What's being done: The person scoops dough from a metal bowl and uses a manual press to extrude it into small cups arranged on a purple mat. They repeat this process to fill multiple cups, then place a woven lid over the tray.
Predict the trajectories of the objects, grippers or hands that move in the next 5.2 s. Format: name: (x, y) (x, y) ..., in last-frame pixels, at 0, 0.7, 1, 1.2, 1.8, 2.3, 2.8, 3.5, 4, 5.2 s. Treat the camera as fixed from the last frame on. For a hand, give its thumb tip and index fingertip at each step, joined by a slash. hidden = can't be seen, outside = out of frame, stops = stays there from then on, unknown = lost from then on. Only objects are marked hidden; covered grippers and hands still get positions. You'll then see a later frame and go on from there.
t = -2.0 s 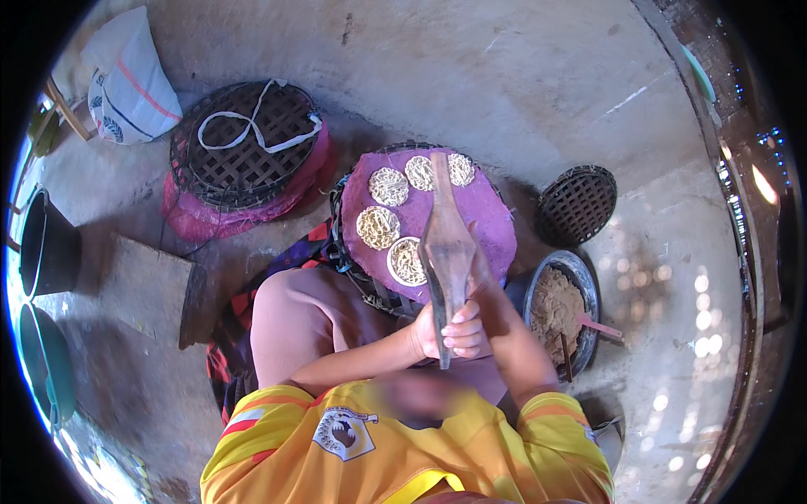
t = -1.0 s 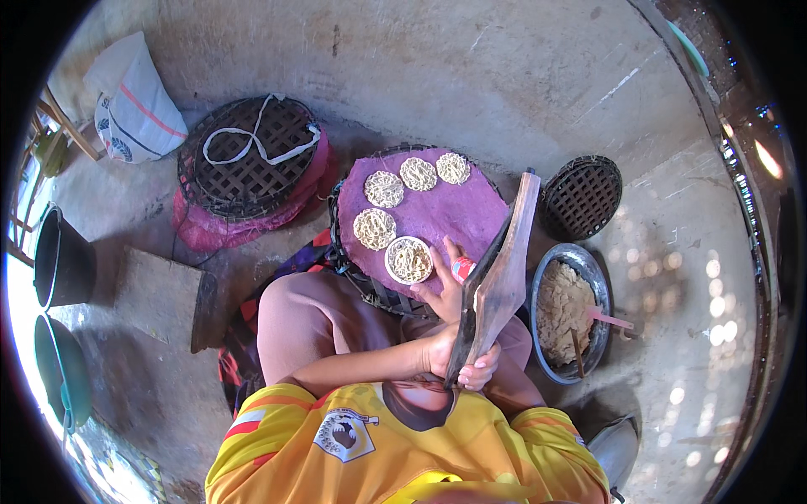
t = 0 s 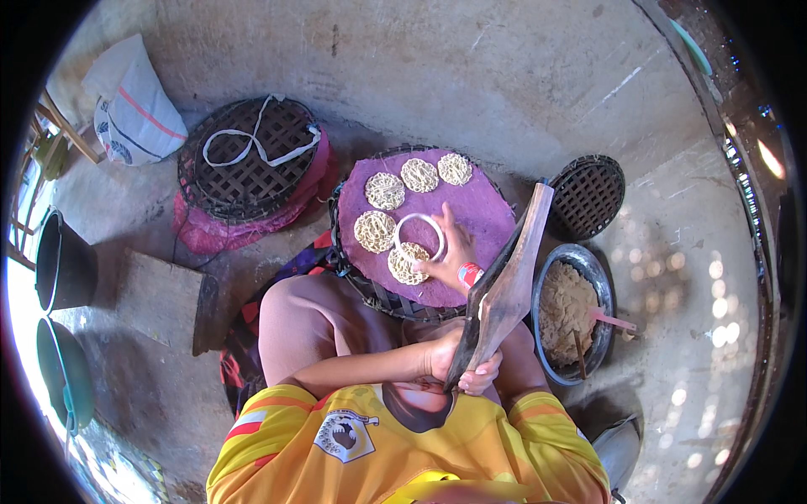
dark wooden press handle with red can barrel: (479, 290) (501, 289) (523, 305) (517, 307) (508, 351) (529, 261) (574, 272) (552, 284) (610, 270) (581, 278)
wooden press handle with white plunger: (509, 290) (518, 295) (526, 331) (530, 326) (520, 326) (569, 314) (568, 344) (555, 343) (589, 318) (546, 263)
white plastic ring mold: (420, 238) (422, 217) stops
wooden dough stick: (580, 354) (580, 354) (580, 354) (580, 354) (580, 354) (580, 354) (582, 344) (579, 357) hidden (627, 339)
left hand: (488, 324)/(475, 371) (483, 313)/(477, 350) (491, 302)/(499, 279) (500, 311)/(513, 291) (513, 352)/(527, 327) (539, 281)/(544, 261) (580, 303)/(589, 281) (560, 319)/(574, 293) (612, 293)/(626, 271) (586, 269)/(592, 262)
right hand: (415, 268)/(450, 203) (577, 247)/(531, 215) (584, 269)/(565, 264) (587, 291)/(556, 264) (527, 360)/(553, 323) (571, 335)/(547, 344) (574, 342)/(583, 341) (576, 366)/(578, 360) (567, 354)/(568, 348) (615, 347)/(621, 344)

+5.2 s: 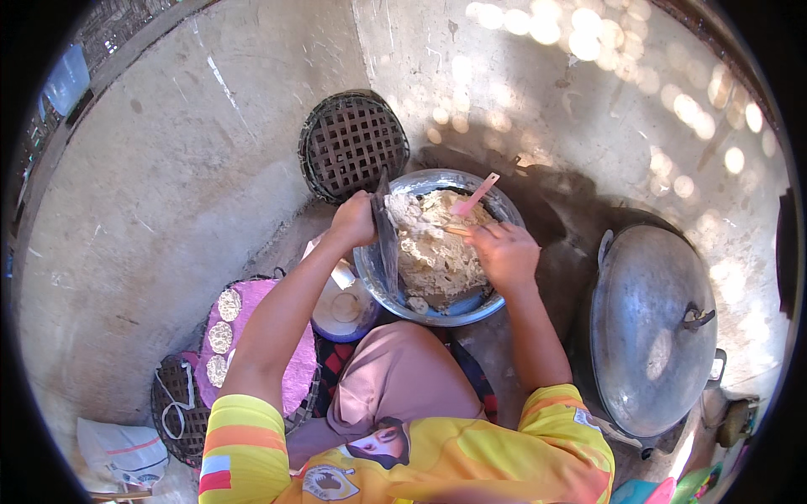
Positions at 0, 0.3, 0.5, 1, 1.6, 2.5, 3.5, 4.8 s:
dark wooden press handle with red can barrel: (383, 231) (386, 224) (395, 220) (390, 220) (399, 211) (385, 207) (241, 295) (233, 352)
wooden press handle with white plunger: (338, 271) (342, 268) (356, 266) (319, 246) (327, 232) (355, 263) (379, 337) (252, 346)
wooden dough stick: (459, 231) (476, 223) (481, 222) (458, 231) (459, 225) (458, 221) (438, 279) hidden
left hand: (375, 221)/(376, 206) (376, 220)/(372, 209) (387, 219)/(384, 205) (382, 215)/(379, 204) (386, 206)/(383, 192) (400, 208)/(398, 191) (255, 290)/(246, 262) (249, 381)/(305, 365)
right hand: (473, 241)/(475, 230) (494, 236)/(500, 230) (493, 236)/(498, 231) (477, 242)/(484, 235) (480, 245)/(485, 237) (468, 243)/(474, 239) (377, 285)/(336, 286) (161, 283)/(159, 234)

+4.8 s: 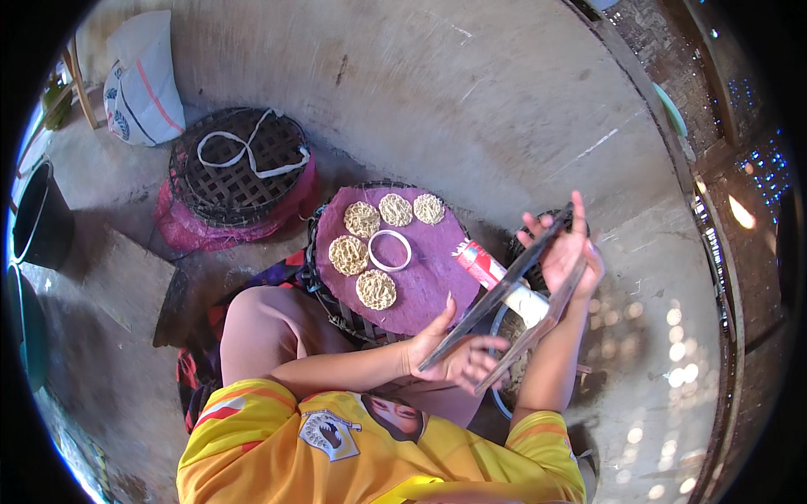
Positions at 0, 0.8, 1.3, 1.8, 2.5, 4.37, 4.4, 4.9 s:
dark wooden press handle with red can barrel: (501, 287) (423, 244) (411, 240) (435, 245) (432, 245) (495, 320) (495, 318) (453, 304)
wooden press handle with white plunger: (540, 318) (455, 230) (441, 226) (460, 235) (456, 239) (522, 340) (520, 339) (477, 306)
white plastic ring mold: (390, 249) (390, 249) (390, 249) (390, 249) (390, 249) (417, 284) stops
left hand: (448, 296)/(506, 348) (425, 263)/(478, 274) (412, 259)/(462, 277) (437, 265)/(474, 285) (432, 272)/(465, 299) (474, 329)/(494, 388) (474, 330)/(494, 389) (463, 325)/(484, 357)
right hand: (593, 244)/(575, 191) (431, 181)/(434, 188) (420, 155)/(415, 183) (439, 164)/(440, 187) (465, 160)/(442, 171) (413, 313)/(445, 258) (412, 313)/(443, 258) (476, 245)/(468, 230)

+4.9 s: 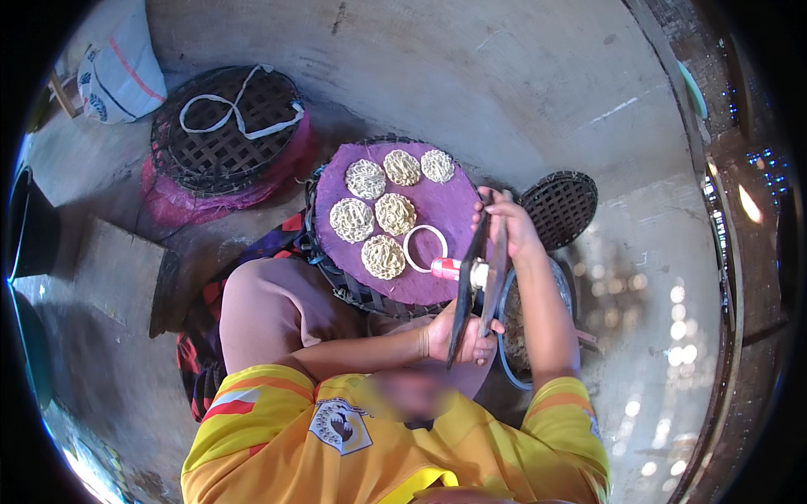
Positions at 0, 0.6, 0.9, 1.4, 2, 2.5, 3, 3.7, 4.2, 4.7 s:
dark wooden press handle with red can barrel: (467, 272) (450, 259) (456, 237) (466, 253) (441, 237) (503, 304) (445, 266) (390, 168) (415, 360) (432, 235)
wooden press handle with white plunger: (492, 275) (473, 256) (476, 235) (482, 252) (465, 226) (518, 317) (463, 275) (427, 151) (455, 312) (503, 296)
left hand: (477, 295)/(500, 331) (469, 280)/(478, 302) (469, 261)/(476, 283) (474, 284)/(479, 311) (463, 266)/(462, 298) (487, 317)/(472, 363) (420, 279)/(427, 317) (401, 182)/(379, 139) (424, 357)/(446, 331) (462, 269)/(469, 233)
right hand: (491, 209)/(481, 191) (443, 193)/(452, 196) (451, 169)/(459, 172) (461, 178)/(473, 176) (445, 262)/(450, 231) (427, 283)/(442, 255) (545, 229)/(500, 202) (436, 275)/(452, 211) (464, 360)/(489, 307) (518, 323)/(476, 331)

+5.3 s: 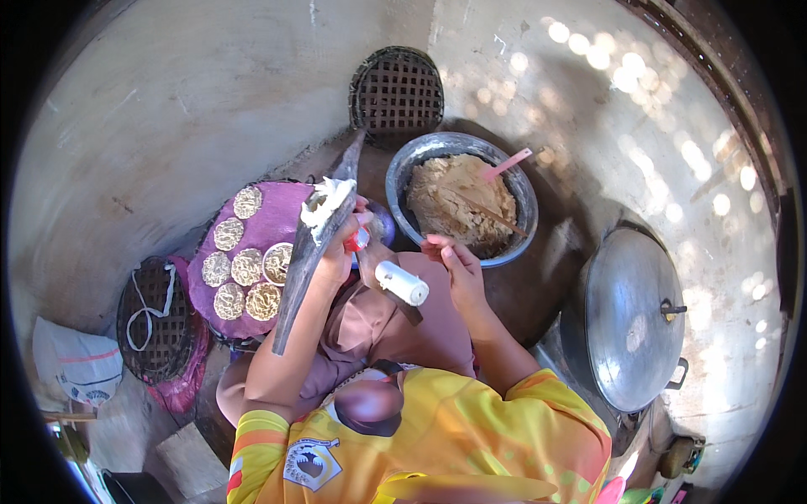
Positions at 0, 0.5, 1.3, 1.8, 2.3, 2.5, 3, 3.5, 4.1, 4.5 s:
dark wooden press handle with red can barrel: (323, 217) (317, 216) (326, 245) (338, 239) (190, 196) (245, 214) (214, 280) (191, 281) (192, 241) (184, 238)
wooden press handle with white plunger: (393, 280) (392, 268) (397, 280) (405, 280) (243, 245) (155, 270) (193, 322) (228, 359) (217, 307) (228, 310)
wooden dough stick: (485, 209) (485, 209) (503, 217) (489, 210) (473, 202) (430, 191) (219, 271) (207, 248) (234, 209) (279, 205)
left hand: (361, 220)/(351, 195) (350, 216)/(339, 201) (362, 249)/(349, 229) (382, 248)/(363, 216) (219, 176)/(218, 158) (237, 218)/(238, 193) (234, 284)/(220, 252) (213, 273)/(203, 246) (198, 237)/(179, 218) (196, 232)/(186, 209)
right hand: (446, 249)/(431, 241) (426, 314)/(430, 265) (510, 222)/(507, 218) (490, 223)/(490, 225) (484, 208)/(487, 211) (440, 188)/(443, 197) (248, 258)/(247, 249) (252, 232)/(249, 220) (251, 212)/(257, 194) (292, 210)/(297, 196)

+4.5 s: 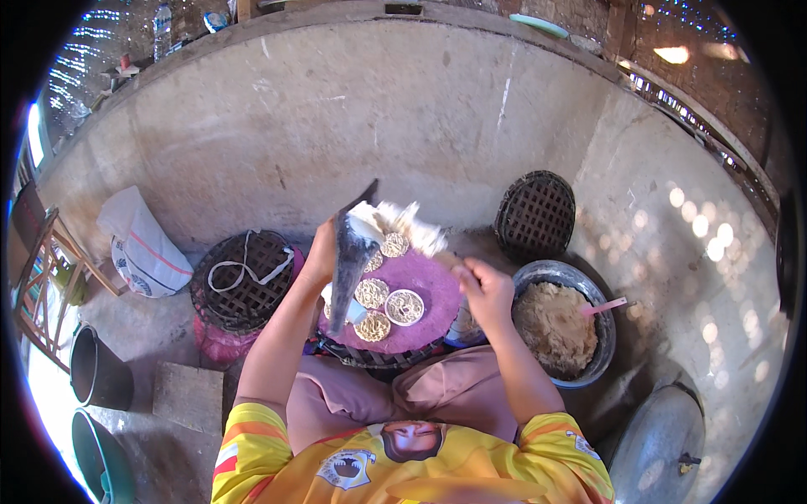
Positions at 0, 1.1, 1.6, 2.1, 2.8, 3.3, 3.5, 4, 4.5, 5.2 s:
dark wooden press handle with red can barrel: (353, 239) (386, 287) (372, 304) (405, 349) (460, 307) (433, 305) (438, 304) (418, 294) (436, 290) (478, 310)
wooden press handle with white plunger: (354, 312) (439, 374) (442, 327) (427, 362) (493, 307) (460, 292) (464, 292) (440, 278) (465, 284) (506, 318)
white plastic ring mold: (403, 306) (403, 306) (403, 306) (403, 306) (403, 306) (403, 306) (403, 306) (403, 306) (403, 308) (436, 295)
wooden dough stick: (448, 261) (578, 367) (578, 367) (578, 367) hidden hidden hidden hidden hidden hidden
left hand: (369, 242)/(364, 220) (403, 300)/(424, 285) (375, 322)/(371, 302) (395, 352)/(398, 334) (446, 325)/(505, 361) (438, 317)/(478, 335) (441, 318)/(479, 338) (440, 312)/(457, 327) (441, 313)/(475, 343) (471, 331)/(496, 379)
right hand: (455, 270)/(460, 262) (447, 339)/(422, 344) (443, 288)/(447, 264) (420, 342)/(457, 291) (490, 237)/(460, 229) (441, 223)/(433, 252) (446, 221)/(440, 250) (447, 267)/(424, 279) (420, 316)/(424, 269) (449, 318)/(454, 264)

